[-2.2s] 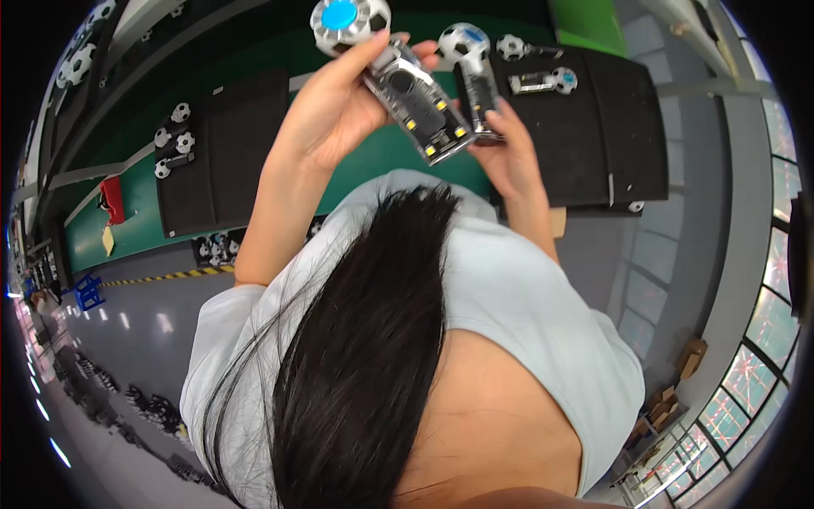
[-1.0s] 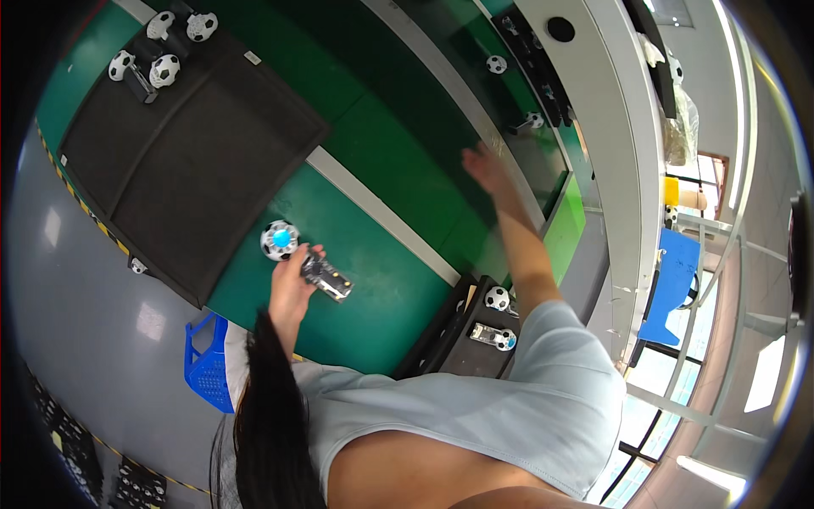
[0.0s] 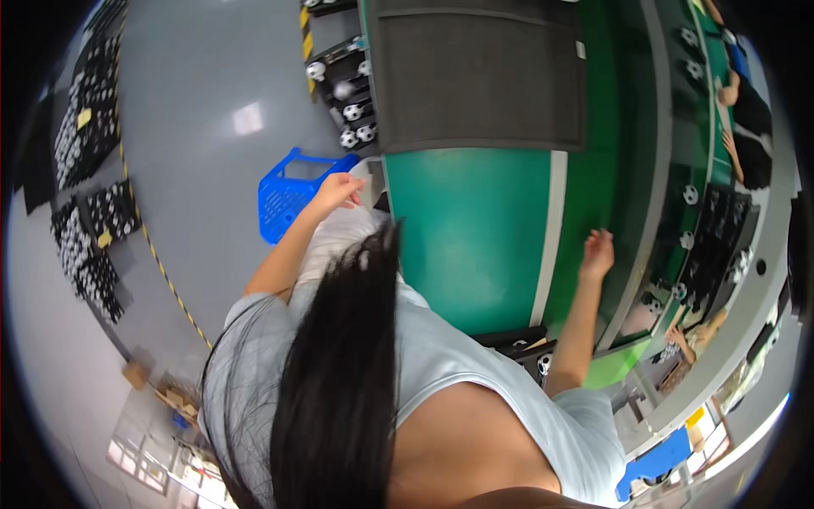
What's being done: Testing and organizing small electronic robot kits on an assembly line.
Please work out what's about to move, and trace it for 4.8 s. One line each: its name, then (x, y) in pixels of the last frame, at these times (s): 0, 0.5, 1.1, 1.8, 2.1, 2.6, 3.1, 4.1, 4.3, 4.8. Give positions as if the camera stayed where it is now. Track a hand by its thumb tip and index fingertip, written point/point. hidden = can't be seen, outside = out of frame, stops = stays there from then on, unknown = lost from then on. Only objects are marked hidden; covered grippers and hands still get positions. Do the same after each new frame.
black foam tray of fans: (346, 87) (346, 87) (346, 87) (346, 87) (346, 87) (371, 52) (357, 55) (385, 76) (401, 84) (431, 120)
soccer-ball handheld fan: hidden hidden (408, 94) (408, 94) (408, 94) (417, 95) (390, 91) (397, 98) (402, 106) (417, 141)
soccer-ball handheld fan: hidden hidden hidden (432, 28) (432, 28) (442, 31) (427, 37) (399, 52) (401, 56) (451, 61)
soccer-ball handheld fan: hidden hidden hidden (443, 92) (443, 92) (449, 98) (424, 99) (424, 101) (424, 110) (445, 157)
soccer-ball handheld fan: hidden hidden hidden (436, 73) (436, 73) (444, 79) (421, 77) (418, 80) (419, 89) (452, 128)
left hand: (367, 182)/(362, 193) (326, 197)/(325, 202) (325, 150)/(326, 149) (349, 120)/(346, 120) (343, 116)/(345, 119) (341, 118)/(342, 123) (327, 98)/(328, 100) (308, 85)/(305, 86) (301, 78)/(300, 79) (324, 51)/(322, 50)
right hand: (610, 241)/(603, 236) (400, 208)/(394, 213) (399, 218)/(399, 214) (375, 171)/(375, 170) (433, 90)/(435, 93) (477, 69)/(494, 70) (469, 70)/(486, 85) (447, 57)/(461, 62) (443, 71)/(453, 72) (494, 127)/(504, 121)

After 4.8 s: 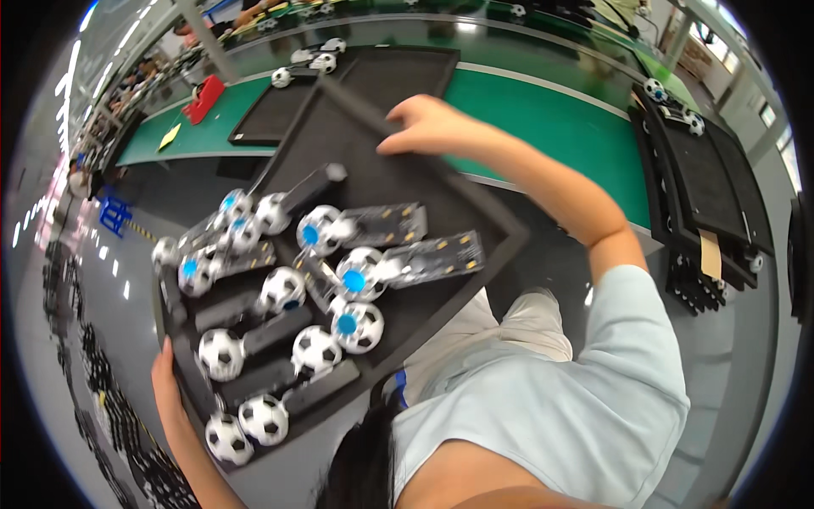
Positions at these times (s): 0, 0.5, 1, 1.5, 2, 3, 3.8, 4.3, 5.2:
black foam tray of fans: (324, 261) (358, 261) (402, 217) (413, 187) (391, 219) (390, 238) stops
blue plastic stool: (401, 387) (401, 387) (401, 387) (401, 387) (437, 378) (412, 341) stops
soccer-ball handheld fan: (341, 305) (376, 320) (391, 272) (420, 224) (394, 271) (364, 319) (353, 135) (425, 128) (423, 130)
soccer-ball handheld fan: (295, 200) (409, 135) (462, 140) (478, 105) (467, 136) (449, 141) (500, 114) (500, 122) (498, 128)
soccer-ball handheld fan: (404, 266) (474, 333) (471, 301) (494, 265) (468, 313) (454, 332) stops
soccer-ball handheld fan: (356, 228) (451, 253) (476, 243) (498, 206) (478, 247) (457, 275) stops
left hand: (166, 337)/(181, 340) (171, 231)/(192, 232) (253, 170)/(267, 170) (254, 169)/(269, 168) (225, 205)/(238, 204) (382, 259)/(406, 263) (370, 139)/(388, 120) (435, 157)/(451, 110) (434, 163)/(448, 102)
right hand: (387, 151)/(393, 136) (559, 181)/(577, 164) (567, 246)/(594, 236) (483, 392)/(483, 393) (411, 383)/(417, 381) (449, 181)/(483, 175) (474, 131)/(481, 116) (469, 173)/(498, 114) (468, 175)/(492, 124)

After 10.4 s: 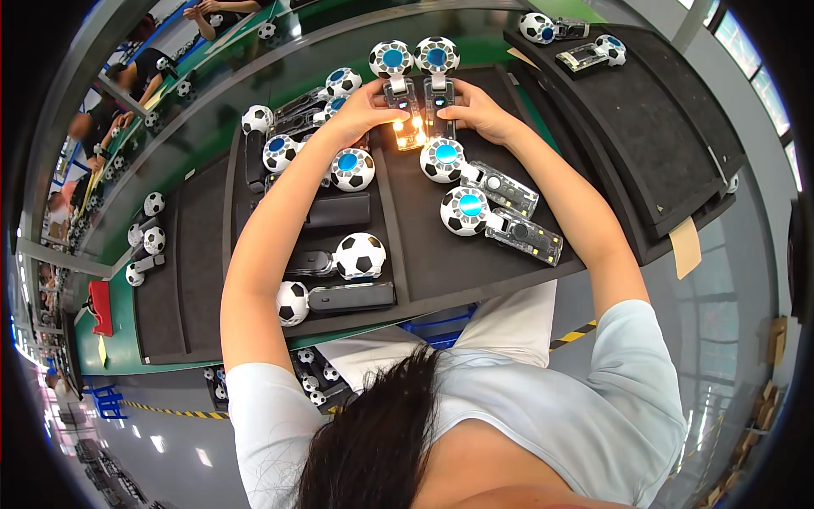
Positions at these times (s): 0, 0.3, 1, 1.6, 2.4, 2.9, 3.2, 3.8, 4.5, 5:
soccer-ball handheld fan: (399, 92) (399, 91) (399, 92) (372, 60) (200, 469) (316, 293) (401, 48) (430, 69) (424, 64) (424, 64)
soccer-ball handheld fan: (439, 88) (438, 88) (439, 88) (481, 45) (729, 388) (502, 279) (488, 49) (476, 73) stops
soccer-ball handheld fan: (497, 224) (497, 224) (497, 224) (497, 224) (497, 224) (497, 224) (497, 224) (497, 224) (447, 174) (432, 161)
soccer-ball handheld fan: (474, 174) (474, 174) (474, 174) (474, 174) (474, 174) (474, 174) (474, 174) (474, 174) (466, 138) (466, 139)
left hand: (406, 115)/(405, 84) (405, 116)/(404, 84) (408, 122)/(404, 85) (376, 48)/(375, 46) (181, 422)/(166, 416) (342, 282)/(340, 280) (432, 41)/(412, 38) (439, 103)/(419, 95) (414, 153)/(447, 115) (457, 180)/(433, 187)
right hand: (440, 111)/(432, 87) (438, 111)/(432, 86) (441, 119)/(431, 88) (484, 32)/(465, 32) (730, 329)/(745, 298) (498, 271)/(499, 258) (481, 43)/(485, 48) (455, 135)/(471, 124) (454, 133)/(451, 130) (472, 163)/(456, 127)

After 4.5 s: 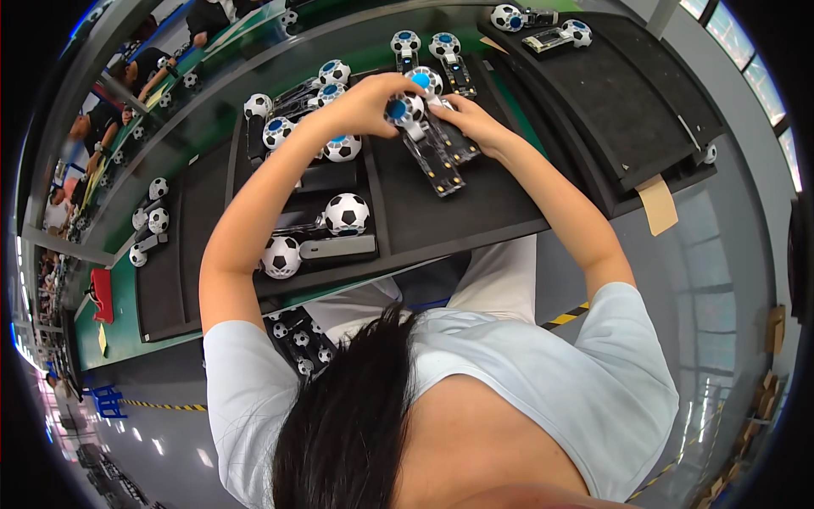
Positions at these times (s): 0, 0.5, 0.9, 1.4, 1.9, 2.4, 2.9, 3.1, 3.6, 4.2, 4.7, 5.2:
soccer-ball handheld fan: (422, 140) (411, 132) (412, 132) (404, 128) (398, 117) stops
left hand: (396, 127)/(424, 94) (434, 150)/(416, 160) (431, 152)/(421, 147) (411, 157)/(415, 129) (409, 152)/(401, 112) (410, 148)/(403, 109) (410, 147)/(401, 107) (410, 147)/(400, 107) (412, 148)/(406, 108) stops
right hand: (431, 110)/(431, 110) (449, 135)/(436, 108) (449, 143)/(434, 104) stops

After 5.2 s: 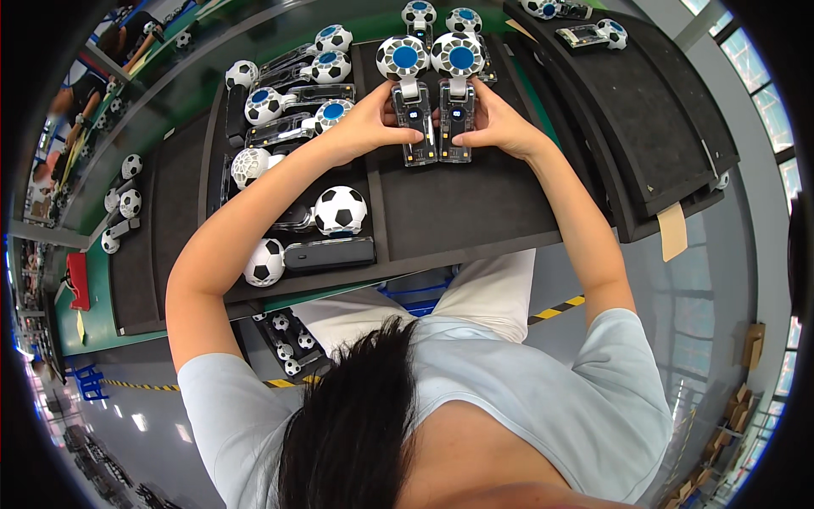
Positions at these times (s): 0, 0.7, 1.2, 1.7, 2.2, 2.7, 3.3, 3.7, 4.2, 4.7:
soccer-ball handheld fan: (411, 97) (413, 96) (413, 99) (413, 99) (413, 99) (385, 86) hidden (274, 298) (435, 80) (447, 89)
soccer-ball handheld fan: (458, 93) (460, 95) (459, 95) (455, 100) (457, 100) (495, 103) (784, 328) (579, 307) (484, 82) (502, 82)
left hand: (423, 140)/(416, 86) (423, 130)/(421, 86) (423, 130)/(419, 91) (423, 126)/(417, 92) (423, 127)/(418, 93) (411, 67)/(410, 75) (41, 348)/(29, 284) (284, 276)/(271, 278) (458, 68)/(440, 75) (351, 68)/(319, 61)
right hand: (458, 139)/(447, 78) (460, 132)/(451, 77) (458, 129)/(450, 82) (455, 129)/(445, 87) (456, 129)/(448, 86) (510, 88)/(474, 91) (710, 289)/(716, 250) (602, 272)/(608, 278) (484, 69)/(493, 76) (435, 104)/(443, 88)

